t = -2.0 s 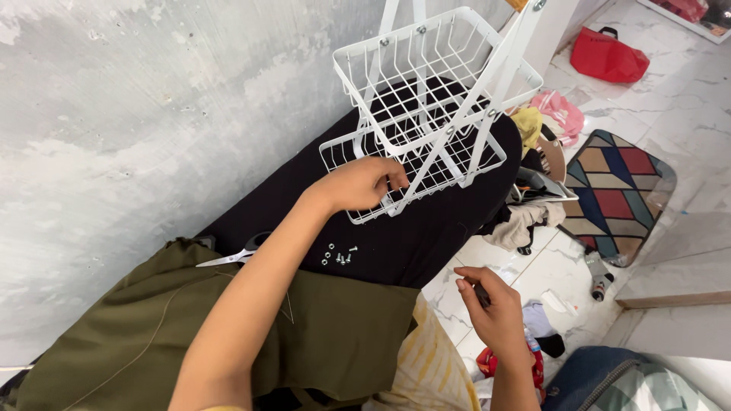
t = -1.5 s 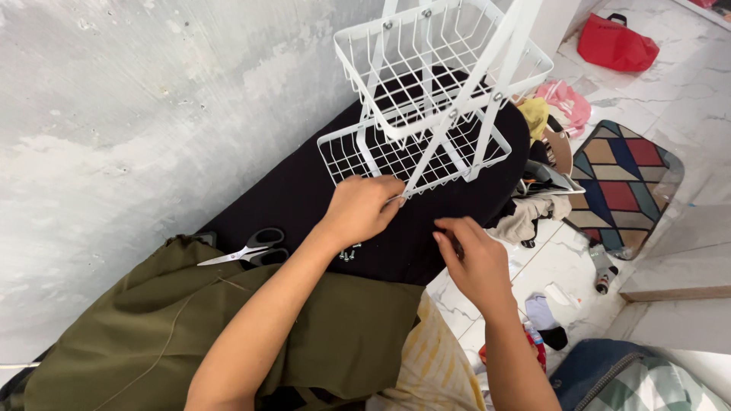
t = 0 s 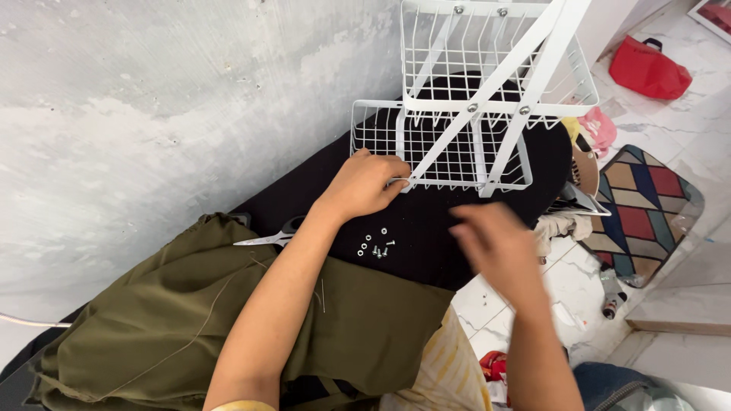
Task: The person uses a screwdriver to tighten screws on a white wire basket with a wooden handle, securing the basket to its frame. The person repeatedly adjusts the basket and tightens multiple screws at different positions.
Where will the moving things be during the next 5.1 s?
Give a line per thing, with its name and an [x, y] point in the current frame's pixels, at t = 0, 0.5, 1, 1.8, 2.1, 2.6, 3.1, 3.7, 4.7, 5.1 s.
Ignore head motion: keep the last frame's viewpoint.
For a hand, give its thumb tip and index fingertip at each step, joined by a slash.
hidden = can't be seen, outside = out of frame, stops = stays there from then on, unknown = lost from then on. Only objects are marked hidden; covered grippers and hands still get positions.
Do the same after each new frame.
white wire rack with wooden handle: [491, 63] [497, 66] [497, 62] [442, 43] [416, 40] [422, 51] [432, 45] [438, 51] [464, 49] [461, 52]
white wire basket: [441, 146] [441, 150] [504, 154] [597, 149] [539, 132] [523, 141] stops
pink-handled screwdriver: hidden [506, 191] hidden hidden hidden hidden [452, 240] [505, 246] [540, 204] [532, 199]
left hand: [403, 185]/[402, 183] [403, 189]/[401, 184] [424, 174]/[423, 166] [404, 148]/[408, 160] [393, 149]/[398, 160] [394, 155]/[400, 162] [395, 159]/[399, 162] [392, 176]/[384, 158] [466, 122]/[475, 107] [467, 122]/[473, 107]
right hand: [456, 228]/[458, 210] [501, 197]/[507, 191] [578, 206]/[588, 202] [613, 225]/[630, 230] [534, 188]/[546, 192] [435, 225]/[436, 215] [376, 243]/[375, 230] [541, 207]/[545, 209] [573, 223]/[591, 226] [560, 219]/[581, 223]

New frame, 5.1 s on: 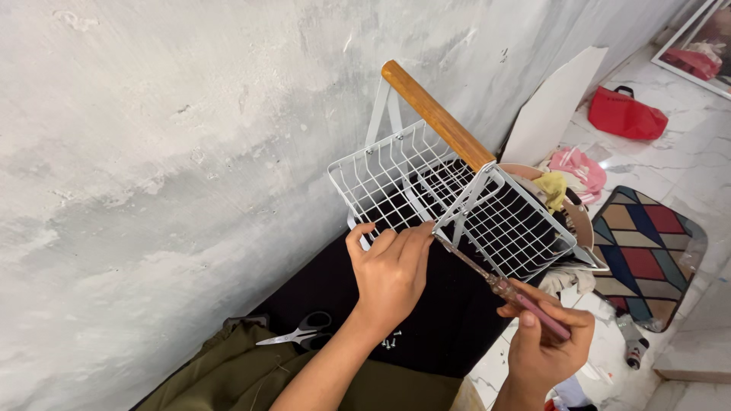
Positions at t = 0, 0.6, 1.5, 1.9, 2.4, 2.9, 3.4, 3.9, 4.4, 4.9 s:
pink-handled screwdriver: [503, 288] [490, 300] [505, 300] [502, 294] [494, 295] [500, 282] [486, 288] [492, 286] [496, 286] [500, 286]
right hand: [530, 306]/[550, 307] [508, 331]/[531, 328] [527, 331]/[551, 327] [531, 324]/[547, 311] [509, 321]/[532, 316] [537, 297]/[528, 285] [502, 319]/[492, 315] [503, 311]/[520, 302] [536, 304]/[533, 301] [544, 309]/[540, 298]

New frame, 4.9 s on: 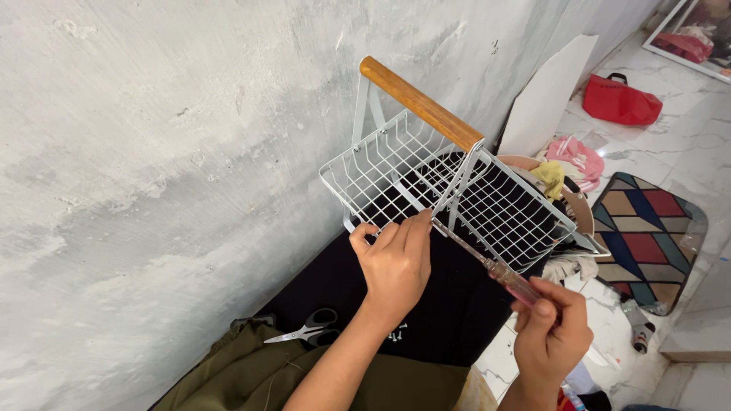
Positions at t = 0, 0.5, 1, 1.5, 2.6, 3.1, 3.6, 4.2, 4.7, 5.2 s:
right hand: [542, 290]/[538, 280] [538, 292]/[540, 280] [524, 296]/[545, 287] [522, 301]/[550, 293] [525, 296]/[534, 289] [534, 290]/[526, 280] [532, 294]/[537, 278] [531, 293]/[535, 284] [530, 291]/[536, 285] [536, 295]/[536, 283]

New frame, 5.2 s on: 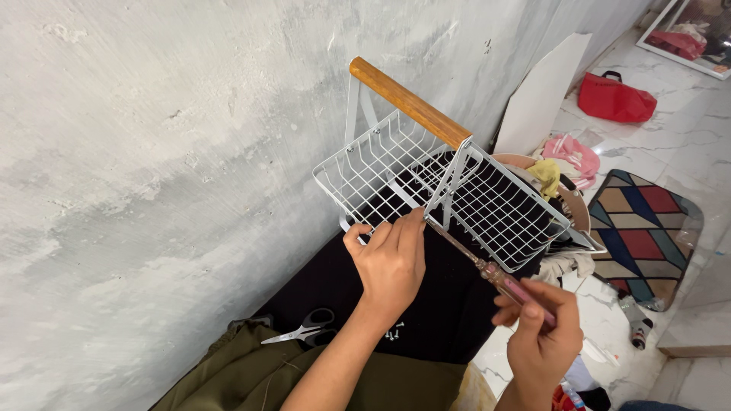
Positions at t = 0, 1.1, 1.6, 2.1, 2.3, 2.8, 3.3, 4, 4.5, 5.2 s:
right hand: [528, 293]/[529, 282] [522, 298]/[531, 286] [533, 305]/[538, 283] [527, 302]/[540, 283] [514, 302]/[527, 294] [522, 298]/[527, 286] [522, 298]/[530, 288] [499, 320]/[511, 304] [530, 306]/[530, 290] [519, 305]/[527, 290]

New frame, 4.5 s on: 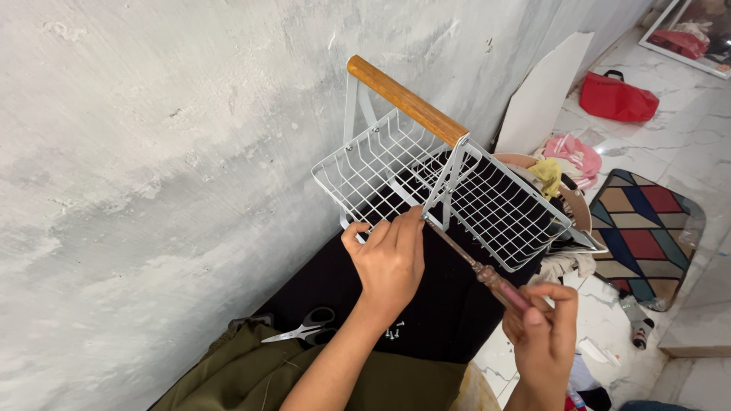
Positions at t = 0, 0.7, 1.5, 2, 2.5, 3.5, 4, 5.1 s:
pink-handled screwdriver: [488, 276] [489, 275] [491, 273] [489, 272] [491, 277] [490, 275] [490, 275] [449, 231]
right hand: [531, 307]/[532, 290] [520, 305]/[528, 291] [522, 300]/[533, 278] [519, 298]/[533, 281] [514, 310]/[540, 291] [507, 307]/[517, 299] [503, 304]/[512, 300] [424, 222]/[435, 216]

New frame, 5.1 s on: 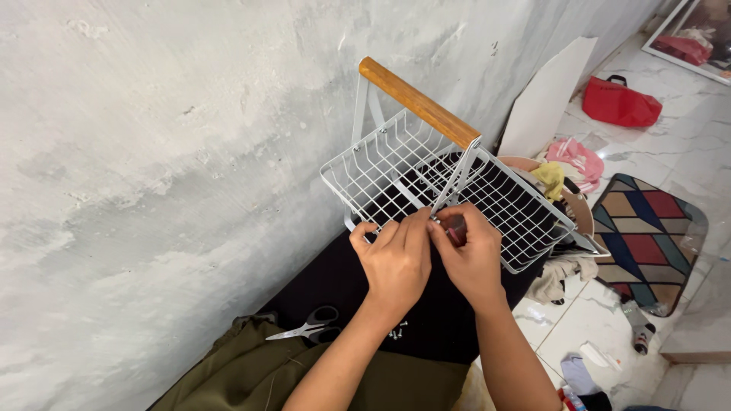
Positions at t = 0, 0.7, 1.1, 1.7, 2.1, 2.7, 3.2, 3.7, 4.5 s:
pink-handled screwdriver: [456, 232] [451, 236] [473, 255] [485, 284] [480, 293] [453, 326] [475, 308] [550, 267] [518, 251]
small silver screw: [435, 220] [437, 222] [454, 240] [462, 266] [456, 274] [392, 322] [401, 323] stops
left hand: [421, 225]/[425, 209] [423, 226]/[428, 213] [426, 221]/[428, 211] [424, 216]/[425, 212] [410, 209]/[405, 206] [366, 330]/[367, 327] [371, 303]/[366, 298] [445, 210]/[434, 181] [446, 206]/[452, 193]
right hand: [431, 223]/[442, 217] [434, 229]/[444, 219] [452, 244]/[464, 239] [464, 274]/[473, 270] [460, 281]/[467, 277] [396, 330]/[393, 320] [456, 299]/[457, 290] [588, 309]/[581, 274] [543, 278]/[548, 253]

